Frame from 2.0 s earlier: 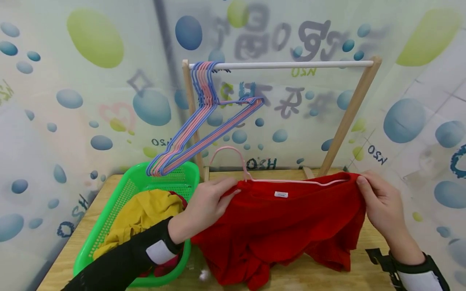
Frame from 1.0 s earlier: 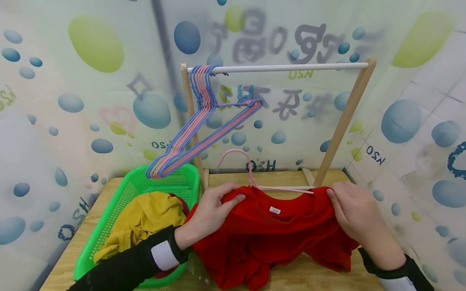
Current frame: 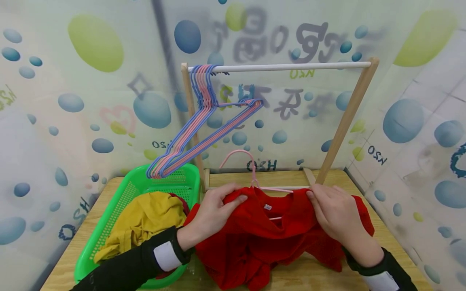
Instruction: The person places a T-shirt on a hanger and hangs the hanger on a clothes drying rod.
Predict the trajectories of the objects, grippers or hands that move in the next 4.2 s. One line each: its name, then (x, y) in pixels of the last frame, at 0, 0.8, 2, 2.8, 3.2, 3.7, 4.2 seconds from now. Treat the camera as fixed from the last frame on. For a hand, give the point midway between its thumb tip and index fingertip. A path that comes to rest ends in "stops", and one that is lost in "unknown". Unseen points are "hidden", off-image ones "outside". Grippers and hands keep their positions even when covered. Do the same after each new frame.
pink hanger: (256, 185) (257, 187) (262, 188) (265, 190) (271, 192) (282, 193) (287, 191)
left hand: (254, 197) (255, 199) (259, 201) (262, 203) (265, 205) (236, 199) (213, 211)
right hand: (315, 197) (305, 200) (297, 201) (288, 201) (291, 200) (301, 201) (304, 200)

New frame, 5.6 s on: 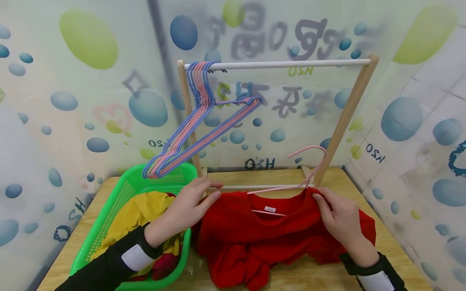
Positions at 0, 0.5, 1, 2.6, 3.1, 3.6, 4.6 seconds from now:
red T-shirt: (271, 236) (271, 236) (270, 236) (274, 233) (274, 234) (266, 235) (276, 228)
pink hanger: (304, 184) (289, 185) (278, 186) (260, 173) (264, 175) (267, 176) (298, 165)
left hand: (228, 189) (242, 201) (232, 200) unknown
right hand: (319, 194) (304, 194) (304, 200) (362, 203) (348, 198) (325, 203) (352, 197)

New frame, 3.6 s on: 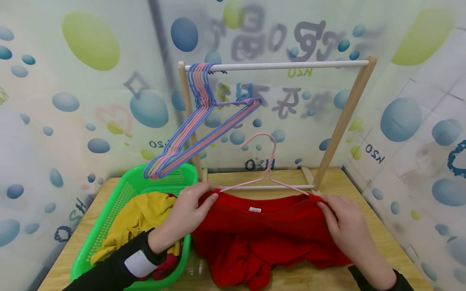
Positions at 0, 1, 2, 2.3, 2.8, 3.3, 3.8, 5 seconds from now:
red T-shirt: (266, 234) (276, 227) (296, 208) (299, 199) (309, 181) (315, 168) (313, 174) (316, 177)
pink hanger: (267, 176) (298, 165) (344, 143) (350, 134) (366, 114) (365, 90) (347, 96) (339, 102)
left hand: (225, 193) (203, 194) (247, 211) (244, 201) (236, 203) (233, 203) (230, 204) (222, 209)
right hand: (324, 203) (351, 197) (372, 202) (368, 195) (372, 175) (379, 150) (374, 144) (369, 139)

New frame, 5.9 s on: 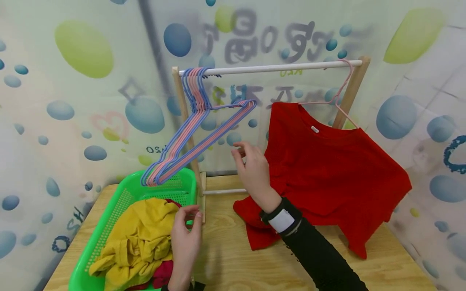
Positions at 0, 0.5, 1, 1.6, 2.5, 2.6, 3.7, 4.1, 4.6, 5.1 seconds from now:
blue hanger: hidden (210, 120) (208, 123) (216, 133) (241, 140) (247, 147) (273, 180) (272, 183) (282, 187) (282, 195)
left hand: (205, 209) (207, 210) (206, 210) (206, 210) (209, 210) (210, 211) (213, 211) (206, 210) (164, 209) (115, 218)
right hand: (238, 147) (195, 145) (193, 141) (211, 130) (239, 143) (246, 152) (279, 190) (284, 196) (298, 198) (304, 201)

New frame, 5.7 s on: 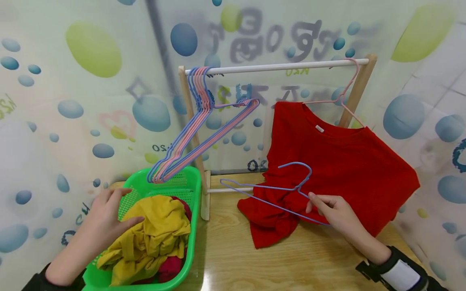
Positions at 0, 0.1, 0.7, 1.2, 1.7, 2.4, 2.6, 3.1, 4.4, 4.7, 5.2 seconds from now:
blue hanger: (293, 198) (294, 198) (297, 199) (300, 200) (303, 200) (314, 196) (318, 194) (320, 196) (323, 199) stops
yellow T-shirt: (149, 238) (149, 238) (154, 236) (152, 235) (150, 236) (205, 231) (229, 224) (241, 228) (242, 229) (243, 229) (245, 231)
left hand: (142, 205) (145, 208) (150, 228) (144, 225) (148, 225) (198, 203) (218, 193) (241, 194) (241, 177) (242, 182) (243, 214)
right hand: (314, 203) (315, 204) (319, 206) (321, 207) (324, 205) (335, 204) (339, 203) (339, 206) (343, 209) stops

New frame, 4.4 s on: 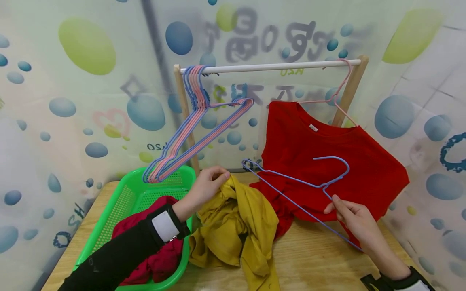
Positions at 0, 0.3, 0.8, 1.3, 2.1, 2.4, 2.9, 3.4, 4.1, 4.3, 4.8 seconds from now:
blue hanger: (317, 197) (317, 198) (317, 198) (318, 198) (323, 200) (325, 200) (326, 200) (327, 203) (327, 207) stops
yellow T-shirt: (237, 226) (238, 226) (239, 230) (238, 230) (236, 228) (235, 219) (230, 210) (227, 219) (226, 215) (226, 218) (227, 221)
left hand: (236, 176) (238, 181) (238, 213) (215, 211) (217, 191) (216, 158) (209, 143) (221, 165) (218, 161) (221, 161) (222, 168)
right hand: (336, 206) (336, 207) (335, 208) (336, 208) (341, 209) (343, 209) (344, 208) (346, 213) (349, 218) stops

